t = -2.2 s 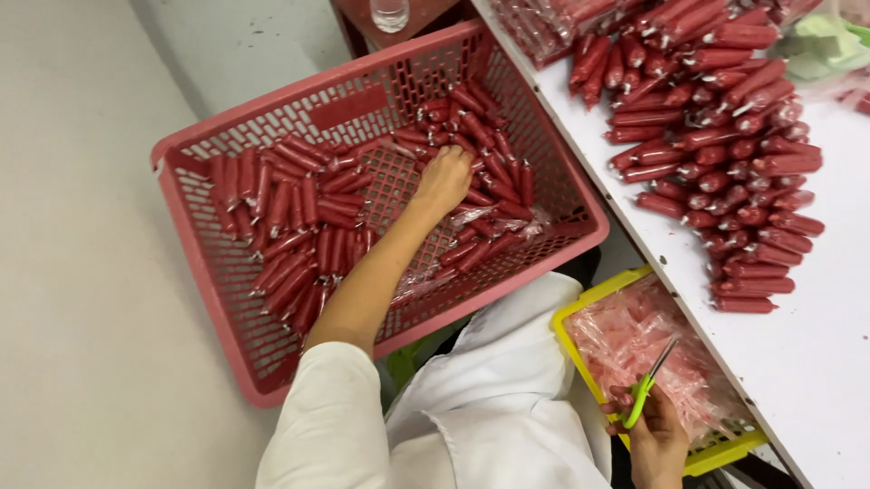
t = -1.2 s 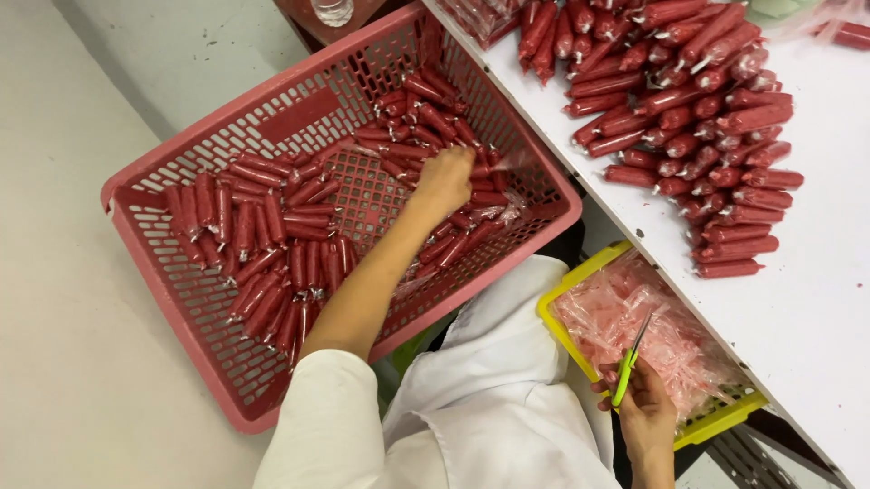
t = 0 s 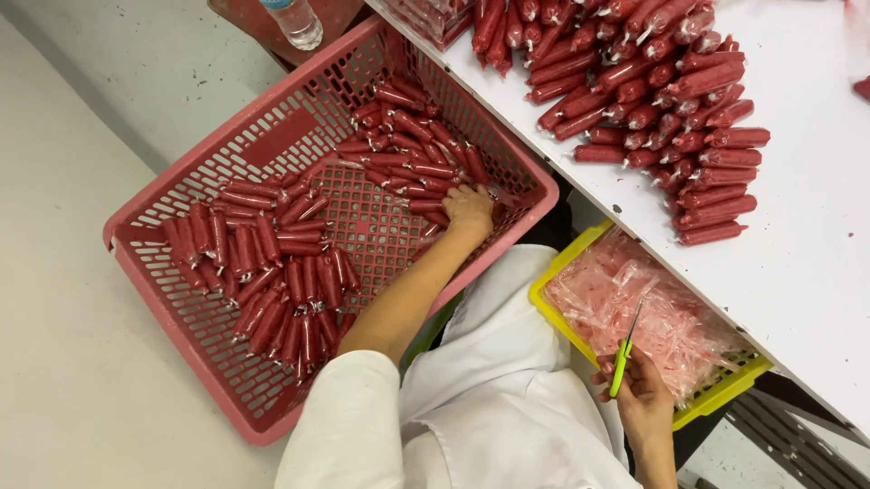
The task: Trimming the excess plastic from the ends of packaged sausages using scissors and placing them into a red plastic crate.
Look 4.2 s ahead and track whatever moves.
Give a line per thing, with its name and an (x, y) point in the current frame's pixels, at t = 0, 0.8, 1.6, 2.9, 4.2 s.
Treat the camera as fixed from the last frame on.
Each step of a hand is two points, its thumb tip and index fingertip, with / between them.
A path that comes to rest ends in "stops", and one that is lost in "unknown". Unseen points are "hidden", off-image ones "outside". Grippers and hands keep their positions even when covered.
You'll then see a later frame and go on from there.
green-handled scissors: (624, 350) (626, 350) (613, 361) (650, 394) (651, 395)
bunch of red wrapped sausages: hidden (435, 173) (466, 225) (653, 339) (654, 340)
left hand: (485, 224)/(476, 195) (445, 186)/(449, 171) (479, 256)/(479, 208) (635, 361)/(665, 328) (638, 368)/(677, 334)
right hand: (607, 366)/(619, 346) (610, 368)/(622, 348) (604, 385)/(620, 353) (638, 413)/(656, 383) (639, 422)/(656, 388)

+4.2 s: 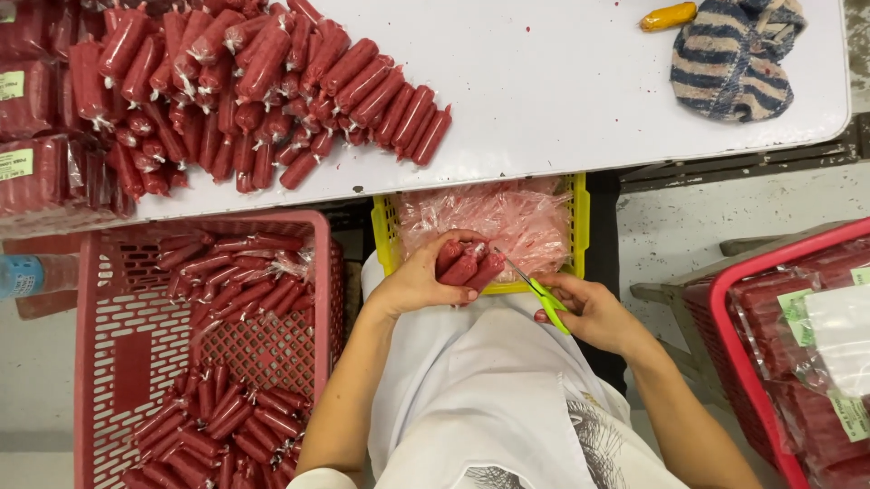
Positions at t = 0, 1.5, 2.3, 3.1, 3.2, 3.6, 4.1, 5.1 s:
green-handled scissors: (534, 287) (529, 289) (516, 278) (495, 269) (497, 270) (502, 264) (504, 266) (516, 282)
bunch of red wrapped sausages: (468, 265) (466, 273) (424, 225) (406, 226) (406, 227) (412, 225) (414, 225) (316, 275)
left hand: (473, 299)/(482, 240) (468, 305)/(482, 251) (420, 222)/(439, 208) (406, 209)/(415, 199) (408, 208)/(413, 200) (417, 214)/(414, 208) (426, 215)/(413, 211) (347, 279)/(329, 257)
right hand: (545, 315)/(532, 279) (533, 310)/(521, 274) (521, 303)/(516, 267) (494, 299)/(491, 260) (498, 300)/(493, 264) (495, 294)/(498, 254) (504, 293)/(493, 271) (533, 272)/(493, 277)

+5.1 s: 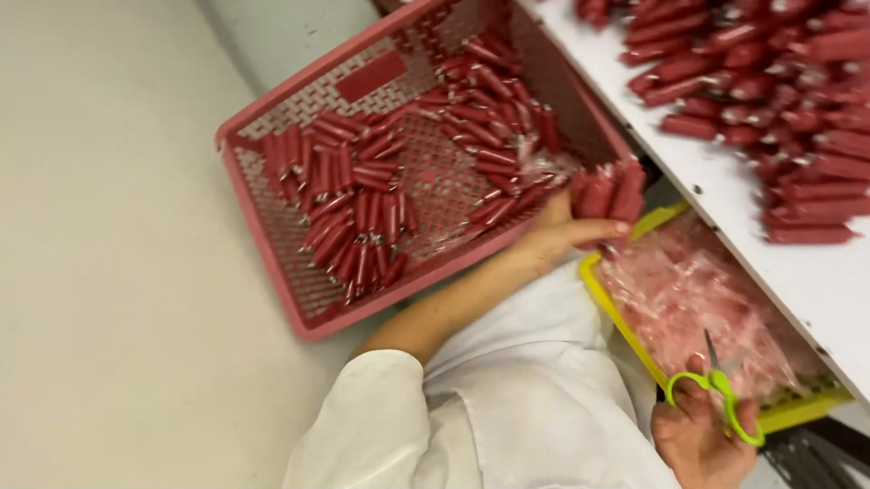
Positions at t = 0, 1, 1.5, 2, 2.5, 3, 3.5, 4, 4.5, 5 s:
green-handled scissors: (715, 384) (676, 344) (692, 364) (687, 356) (690, 355) (732, 365) (752, 380) (692, 396) (683, 385) (677, 390)
bunch of red wrapped sausages: (606, 196) (440, 232) (386, 244) (386, 244) (386, 244) hidden hidden hidden hidden hidden
bunch of red wrapped sausages: hidden hidden hidden hidden hidden hidden (523, 154) (717, 326) (712, 324) (704, 322)
left hand: (620, 227)/(613, 194) (398, 239)/(395, 233) (505, 216)/(505, 203) (484, 230)/(500, 202) (496, 192)/(513, 155) (512, 188)/(507, 157) (526, 144)/(537, 137) (716, 358)/(760, 309) (723, 352)/(764, 309) (724, 344)/(757, 309)
right hand: (747, 399)/(696, 358) (673, 358)/(665, 335) (678, 377)/(676, 355) (674, 366)/(672, 347) (675, 363)/(676, 344) (705, 365)/(716, 347) (716, 379)/(749, 363) (660, 405)/(700, 382) (656, 402)/(684, 378) (650, 406)/(679, 381)

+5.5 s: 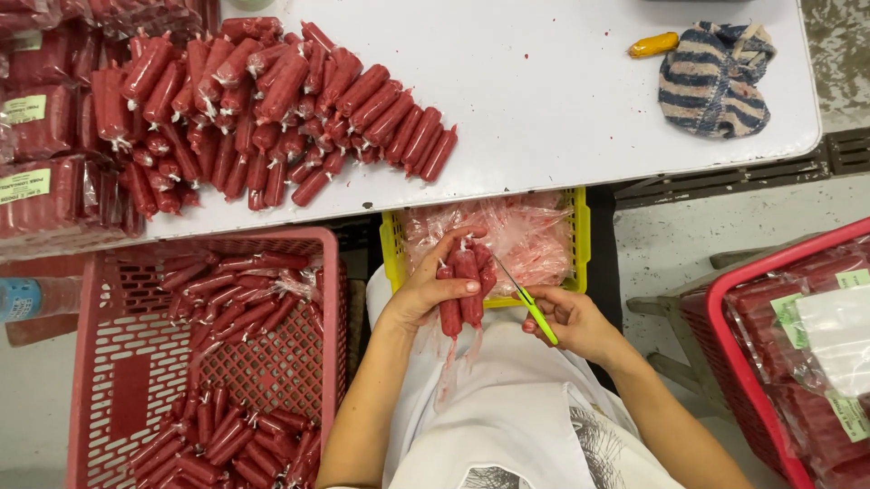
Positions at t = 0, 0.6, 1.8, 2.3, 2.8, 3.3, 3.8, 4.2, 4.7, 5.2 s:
green-handled scissors: (526, 297) (525, 298) (511, 297) (515, 300) (509, 294) (506, 291) (518, 292) (496, 304) (503, 304) (497, 282)
bunch of red wrapped sausages: (464, 284) (459, 284) (447, 248) (436, 244) (438, 241) (441, 236) (439, 236) (435, 240) (439, 243) (448, 243)
single red wrapped sausage: hidden hidden hidden hidden hidden hidden hidden hidden (457, 225) (497, 203)
left hand: (482, 288)/(483, 227) (476, 287)/(476, 223) (446, 238)/(433, 228) (437, 231)/(419, 222) (435, 226)/(420, 220) (423, 224)/(448, 221) (412, 222)/(439, 219) (400, 227)/(434, 216) (398, 228)/(433, 200) (425, 222)/(454, 206)
right hand: (530, 329)/(522, 292) (528, 329)/(520, 296) (509, 321)/(502, 298) (511, 325)/(509, 286) (507, 324)/(506, 289) (504, 317)/(508, 278) (510, 319)/(516, 283) (502, 319)/(499, 299) (498, 326)/(494, 294) (495, 305)/(495, 272)

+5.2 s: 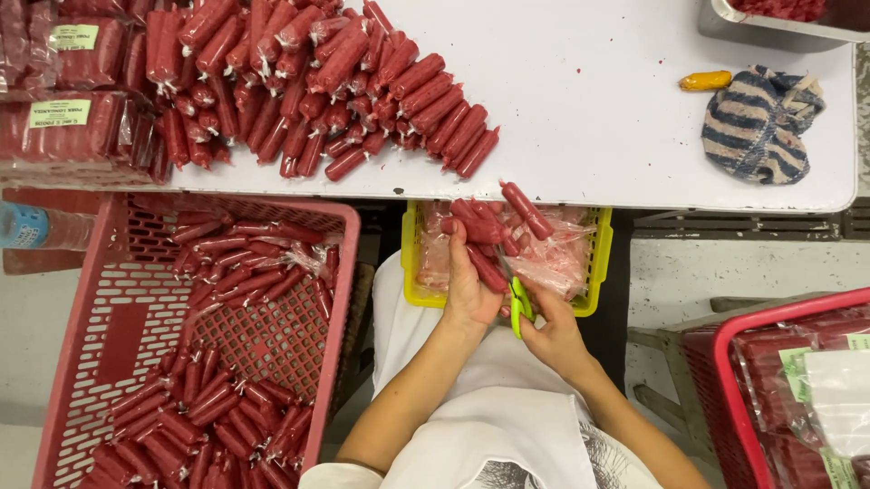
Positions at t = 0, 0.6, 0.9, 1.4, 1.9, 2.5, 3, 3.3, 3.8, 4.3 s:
green-handled scissors: (515, 288) (523, 293) (555, 289) (546, 238) (558, 252) (531, 267) (472, 243) (472, 245) (496, 246) (503, 252)
bunch of red wrapped sausages: (477, 240) (478, 239) (459, 240) (492, 291) (486, 282) (471, 280) (233, 367) (238, 395) (242, 406) (237, 413)
single red wrapped sausage: (526, 211) (561, 256) (561, 256) hidden hidden hidden hidden hidden hidden hidden
left hand: (459, 216)/(488, 205) (476, 211)/(479, 209) (456, 218)/(463, 211) (496, 274)/(510, 267) (496, 263)/(511, 260) (470, 266)/(484, 256) (246, 361)/(237, 337) (257, 404)/(224, 377) (282, 400)/(245, 370) (320, 302)/(312, 294)
right hand: (510, 310)/(515, 278) (518, 317)/(515, 292) (549, 308)/(556, 274) (553, 261)/(552, 223) (564, 278)/(573, 231) (530, 271)/(537, 241) (484, 265)/(468, 230) (485, 267)/(468, 232) (508, 262)/(489, 234) (515, 263)/(496, 242)

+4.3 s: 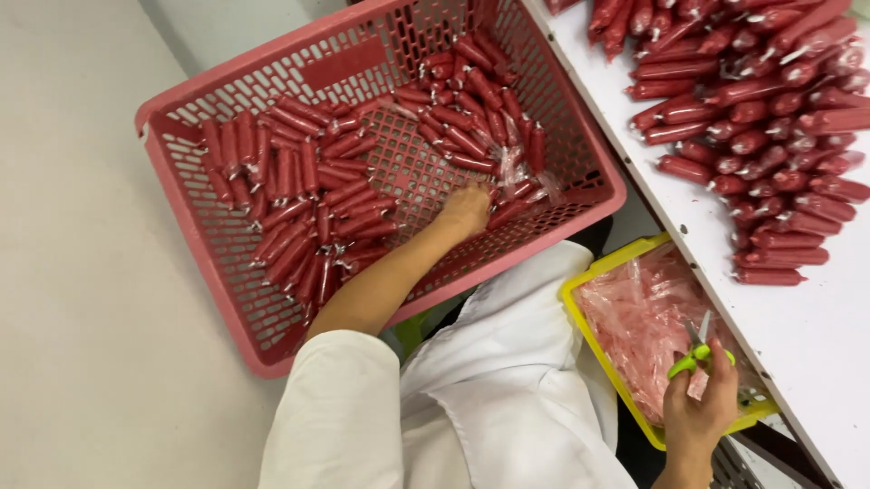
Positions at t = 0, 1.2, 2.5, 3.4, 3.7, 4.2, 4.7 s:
green-handled scissors: (700, 350) (669, 365) (779, 423) (646, 401) (638, 401) (634, 391) (635, 403)
bunch of red wrapped sausages: hidden (535, 137) (514, 102) (683, 357) (674, 349) (680, 361) (681, 358)
left hand: (484, 205)/(481, 191) (546, 171)/(552, 160) (523, 128)/(512, 91) (696, 390)/(705, 335) (683, 383)/(691, 334) (679, 392)/(693, 363) (685, 388)/(698, 361)
right hand: (690, 364)/(716, 343) (666, 384)/(683, 358) (735, 410)/(771, 407) (625, 417)/(651, 394) (617, 417)/(639, 393) (615, 407)/(638, 383) (616, 422)/(645, 397)

